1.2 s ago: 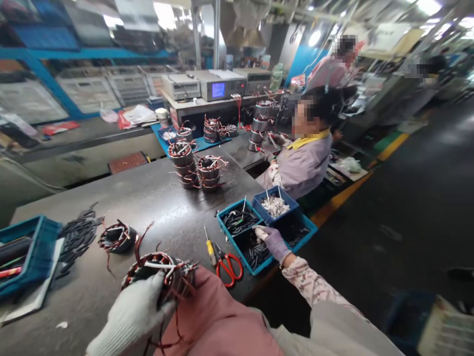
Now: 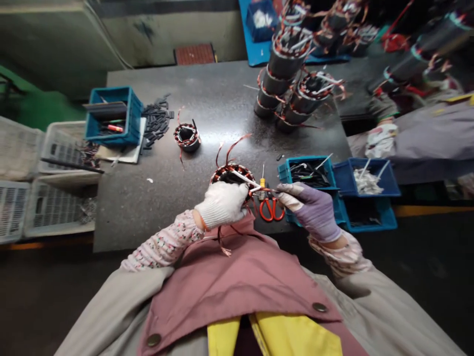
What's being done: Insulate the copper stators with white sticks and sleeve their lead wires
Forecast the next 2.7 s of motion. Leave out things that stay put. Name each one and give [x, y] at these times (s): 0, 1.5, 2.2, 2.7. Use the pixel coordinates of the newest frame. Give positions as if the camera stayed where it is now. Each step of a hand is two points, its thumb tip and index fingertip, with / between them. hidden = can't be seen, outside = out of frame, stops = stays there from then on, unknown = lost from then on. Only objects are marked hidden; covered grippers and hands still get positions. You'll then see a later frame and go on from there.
copper-wound stator stack: [231, 190] [221, 189] [224, 187] [216, 188]
black wire sleeve: [273, 191] [251, 189] [256, 186] [241, 190]
black wire sleeve: hidden hidden [256, 192] [239, 196]
left hand: [242, 206]/[238, 194] [236, 205]/[224, 192] [239, 206]/[233, 189] [228, 205]/[218, 197]
right hand: [274, 192]/[271, 187] [305, 190]/[310, 201] [251, 190]/[249, 188] [244, 187]/[240, 188]

